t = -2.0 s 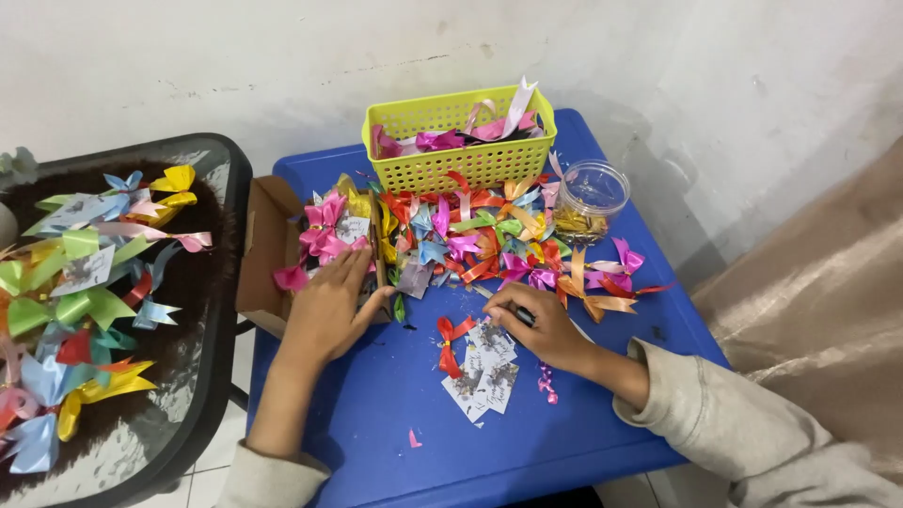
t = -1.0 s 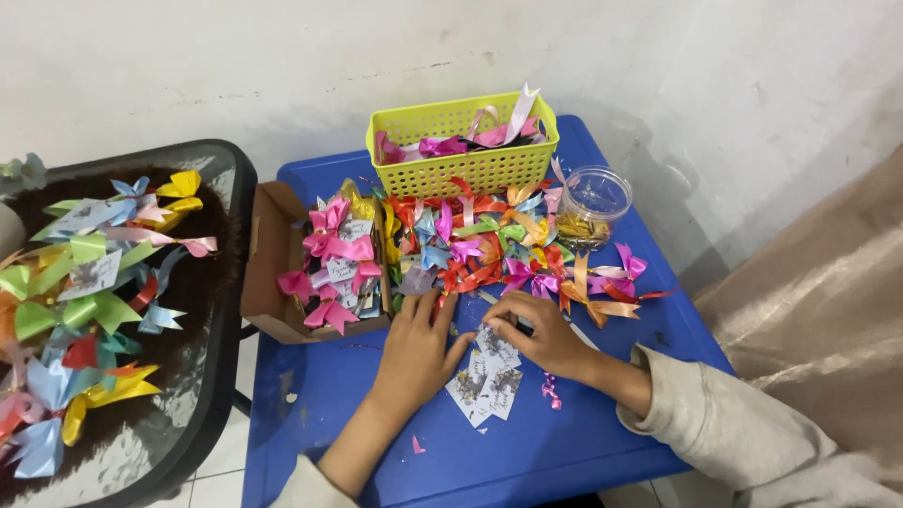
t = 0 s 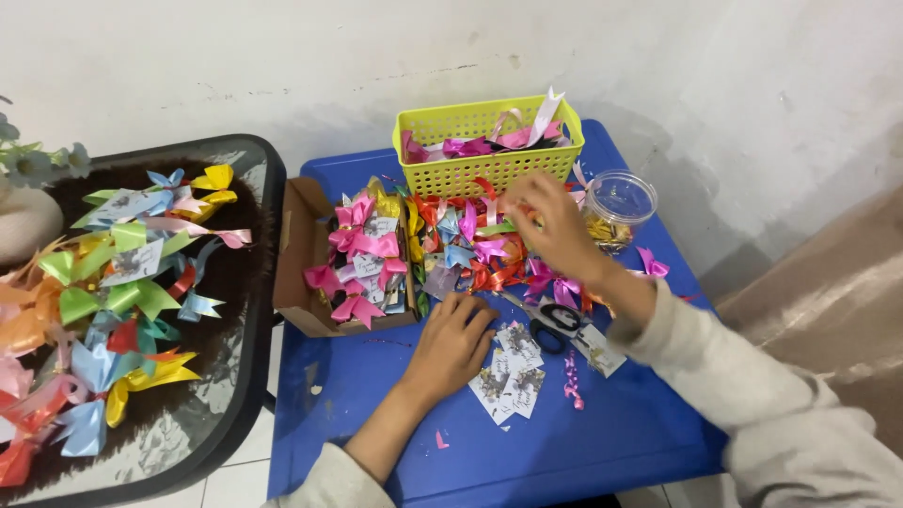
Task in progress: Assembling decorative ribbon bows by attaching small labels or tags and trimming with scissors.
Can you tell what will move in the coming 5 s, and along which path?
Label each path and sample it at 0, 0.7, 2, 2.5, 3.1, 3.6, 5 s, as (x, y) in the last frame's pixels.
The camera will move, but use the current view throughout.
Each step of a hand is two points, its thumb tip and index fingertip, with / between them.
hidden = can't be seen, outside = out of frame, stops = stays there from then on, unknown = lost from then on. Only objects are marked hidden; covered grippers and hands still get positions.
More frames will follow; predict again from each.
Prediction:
black ribbon: hidden hidden hidden (448, 150) (441, 139) (452, 235) (493, 312)
right hand: (504, 205)/(506, 205) (465, 148)/(469, 167) (421, 127)/(452, 156) (443, 133)/(458, 148) (455, 124)/(446, 122) (459, 223)/(463, 210) (532, 299)/(563, 308)

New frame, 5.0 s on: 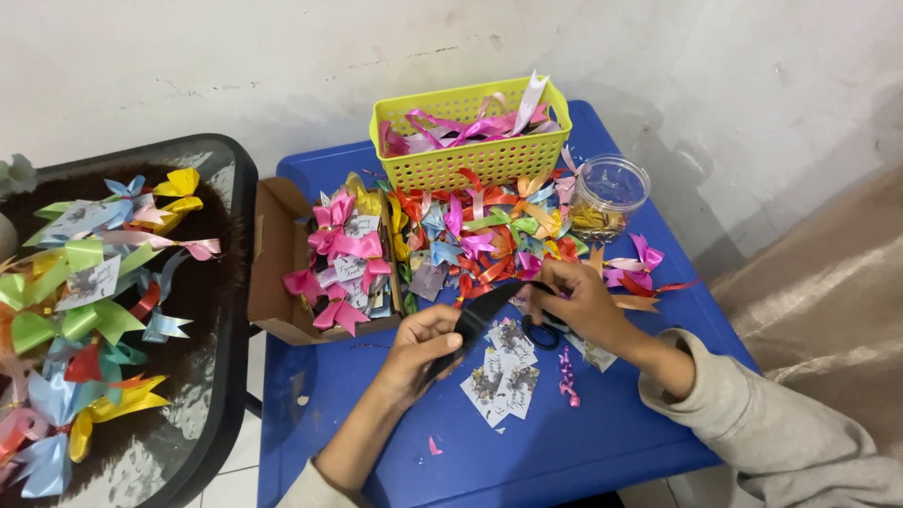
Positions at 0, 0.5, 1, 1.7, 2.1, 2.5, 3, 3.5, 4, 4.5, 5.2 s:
left hand: (463, 337)/(468, 324) (475, 315)/(468, 305) (477, 309)/(476, 308) (491, 330)/(482, 322) (487, 326)/(479, 321) (492, 331)/(487, 327) (492, 337)/(488, 326) (485, 327)/(489, 333) (485, 323)/(490, 333) (489, 329)/(488, 331) (493, 336)/(493, 327)
right hand: (519, 295)/(552, 303) (509, 319)/(507, 302) (502, 328)/(501, 323) (498, 337)/(496, 281) (500, 332)/(493, 305) (500, 331)/(495, 321) (499, 335)/(493, 322) (501, 325)/(501, 320) (507, 317)/(513, 315) (504, 326)/(502, 306) (502, 334)/(495, 312)

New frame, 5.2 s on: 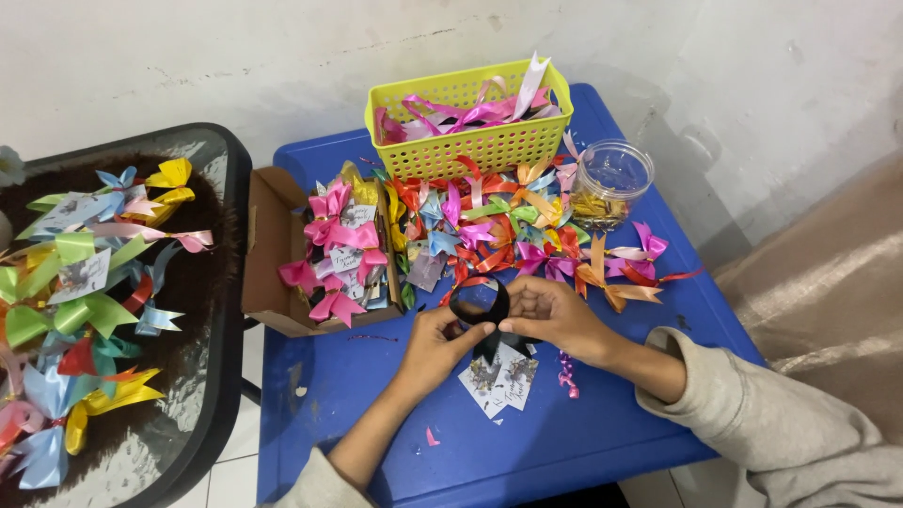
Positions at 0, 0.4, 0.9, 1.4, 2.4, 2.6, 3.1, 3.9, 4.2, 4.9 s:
black ribbon: (483, 313) (483, 315) (484, 313) (484, 308) (503, 324) (506, 325) (500, 334) stops
left hand: (493, 329)/(492, 319) (490, 327)/(491, 320) (493, 326)/(494, 317) (494, 325)/(489, 318) (506, 335)/(506, 328) (505, 337)/(504, 335) (501, 341)/(500, 338) (498, 339)/(502, 329) (501, 341)/(504, 325) (495, 324)/(504, 314)
right hand: (500, 326)/(493, 304) (499, 329)/(492, 304) (502, 325)/(496, 300) (505, 322)/(499, 295) (518, 284)/(499, 302) (515, 286)/(499, 307) (504, 317)/(506, 315) stops

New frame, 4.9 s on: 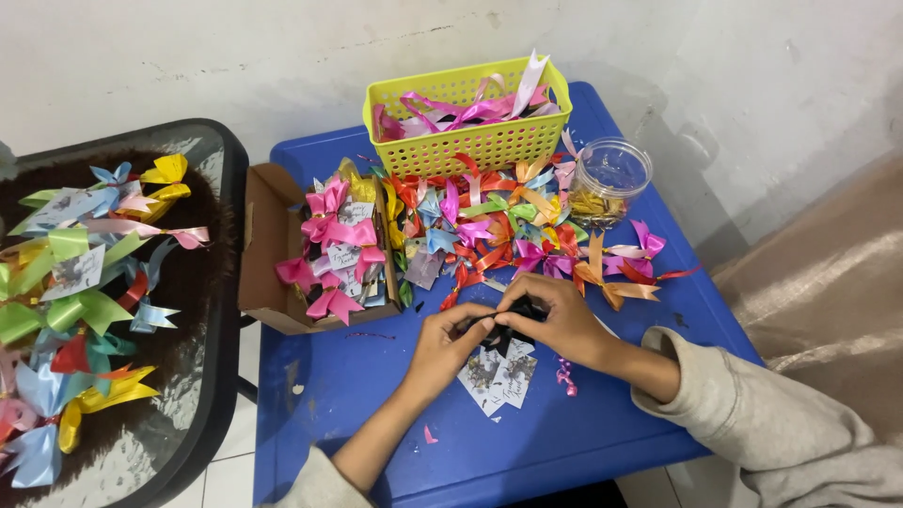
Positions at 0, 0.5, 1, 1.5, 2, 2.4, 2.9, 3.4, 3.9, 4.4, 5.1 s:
black ribbon: (499, 329) (499, 329) (501, 327) (499, 329) (499, 330) (496, 330) (490, 308) (482, 304) (497, 322) (500, 331) (500, 330)
left hand: (494, 320)/(503, 311) (491, 320)/(497, 311) (493, 320)/(499, 314) (492, 319)/(498, 314) (494, 320)/(498, 316) (497, 321)/(501, 318) (481, 307)/(483, 304) (474, 302)/(475, 301) (496, 319)/(496, 318) stops
right hand: (500, 317)/(497, 308) (500, 315)/(496, 306) (503, 316)/(499, 302) (503, 319)/(499, 308) (503, 318)/(499, 309) (502, 319)/(497, 309) (490, 338)/(484, 268) (501, 310)/(495, 265) (499, 311)/(493, 278) (499, 315)/(495, 307) (501, 313)/(498, 306)

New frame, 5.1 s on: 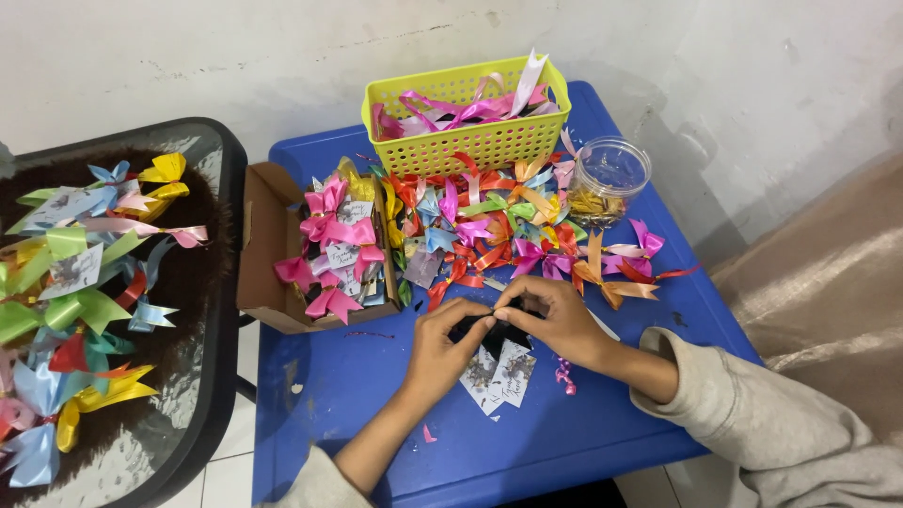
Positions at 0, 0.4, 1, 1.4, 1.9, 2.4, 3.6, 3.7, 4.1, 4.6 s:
black ribbon: (499, 330) (501, 329) (499, 321) (498, 321) (498, 321) (500, 321) (512, 334) (510, 334) (507, 330) (512, 344)
left hand: (493, 317)/(497, 315) (491, 317)/(495, 315) (486, 312)/(489, 311) (487, 314)/(488, 312) (486, 314)/(487, 312) (488, 314)/(489, 312) (501, 326)/(503, 324) (498, 326)/(501, 325) (496, 324)/(495, 322) (506, 337)/(504, 336)
right hand: (500, 313)/(497, 306) (502, 304)/(498, 302) (603, 162)/(604, 171) (608, 171)/(607, 176) (605, 189)/(605, 183) (602, 165)/(600, 170) (502, 294)/(493, 291) (504, 289)/(496, 292) (517, 278)/(508, 282) (502, 318)/(502, 312)

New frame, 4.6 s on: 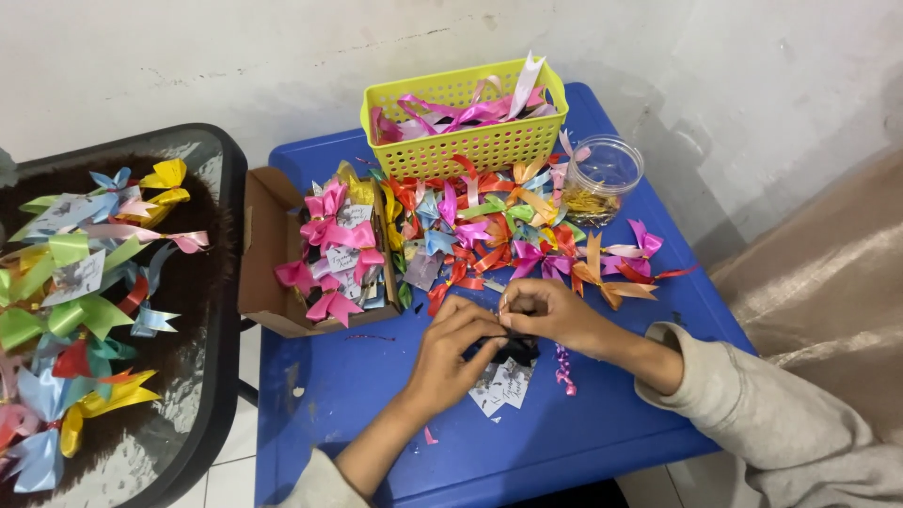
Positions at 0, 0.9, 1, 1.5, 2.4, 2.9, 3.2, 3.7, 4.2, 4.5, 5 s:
left hand: (506, 339)/(504, 338) (499, 331)/(500, 329) (501, 331)/(501, 331) (503, 339)/(502, 342) (494, 333)/(493, 335) (494, 326)/(492, 327) (489, 320)/(489, 322) (490, 323)/(492, 324) (502, 333)/(503, 335) (501, 335)/(504, 338) (496, 334)/(495, 339)
right hand: (503, 320)/(502, 314) (499, 316)/(497, 309) (500, 315)/(501, 312) (508, 319)/(514, 321) (534, 272)/(537, 272) (515, 299)/(515, 300) (520, 292)/(521, 289) (518, 300)/(517, 302) (504, 325)/(506, 325) (503, 331)/(507, 327) (511, 319)/(519, 317)

